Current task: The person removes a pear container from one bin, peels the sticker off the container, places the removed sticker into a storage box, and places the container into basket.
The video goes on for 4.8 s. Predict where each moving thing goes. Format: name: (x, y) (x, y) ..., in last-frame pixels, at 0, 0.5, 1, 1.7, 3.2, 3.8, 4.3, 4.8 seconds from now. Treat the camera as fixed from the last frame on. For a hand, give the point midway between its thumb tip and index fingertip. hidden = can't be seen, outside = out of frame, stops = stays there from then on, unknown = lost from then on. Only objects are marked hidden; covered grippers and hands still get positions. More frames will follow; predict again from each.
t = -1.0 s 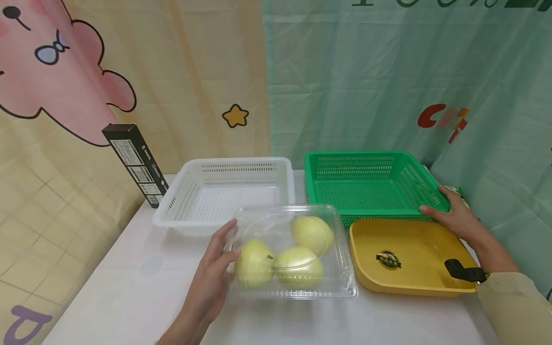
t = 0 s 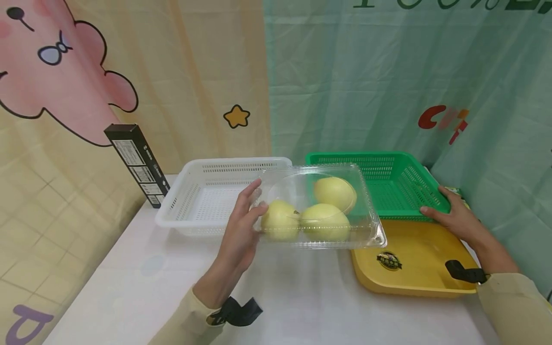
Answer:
clear plastic container of pears: (317, 207) (329, 186) (345, 176) (363, 169) (367, 185) (369, 186) stops
left hand: (260, 193) (277, 174) (298, 161) (321, 153) (338, 167) (341, 169) (341, 173) (343, 182)

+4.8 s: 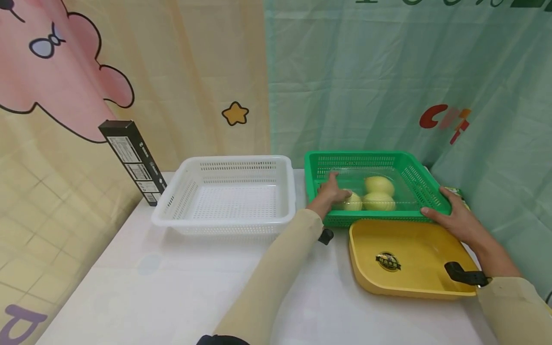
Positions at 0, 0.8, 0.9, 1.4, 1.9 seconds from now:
left hand: (343, 181) (340, 175) (340, 173) (339, 166) (324, 165)

